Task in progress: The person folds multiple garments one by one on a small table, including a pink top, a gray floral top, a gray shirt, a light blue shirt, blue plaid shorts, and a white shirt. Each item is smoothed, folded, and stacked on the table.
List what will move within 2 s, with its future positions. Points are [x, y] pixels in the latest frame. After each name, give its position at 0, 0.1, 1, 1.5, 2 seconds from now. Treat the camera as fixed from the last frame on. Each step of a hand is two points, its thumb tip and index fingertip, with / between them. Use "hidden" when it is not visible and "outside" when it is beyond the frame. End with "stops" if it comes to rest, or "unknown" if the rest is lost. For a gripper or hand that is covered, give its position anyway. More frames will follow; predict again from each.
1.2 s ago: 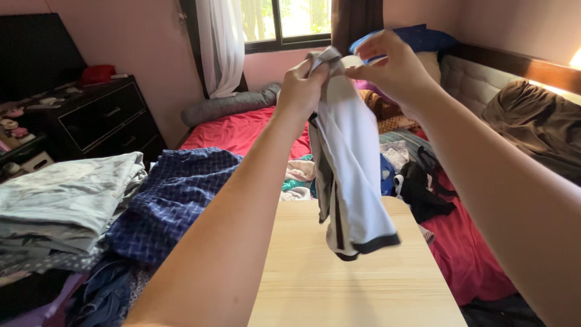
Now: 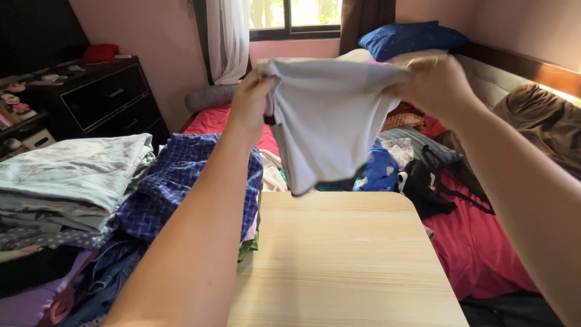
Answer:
white shirt with black trim: [327, 123] [333, 148] [341, 246] [335, 232] [332, 197]
left hand: [274, 83]/[279, 76] [280, 121]/[284, 120] [316, 240]/[281, 241] [309, 222]/[312, 226] [295, 184]/[309, 182]
right hand: [386, 100]/[400, 89] [393, 145]/[397, 140] [360, 239]/[379, 240] [362, 227]/[359, 228] [371, 182]/[361, 184]

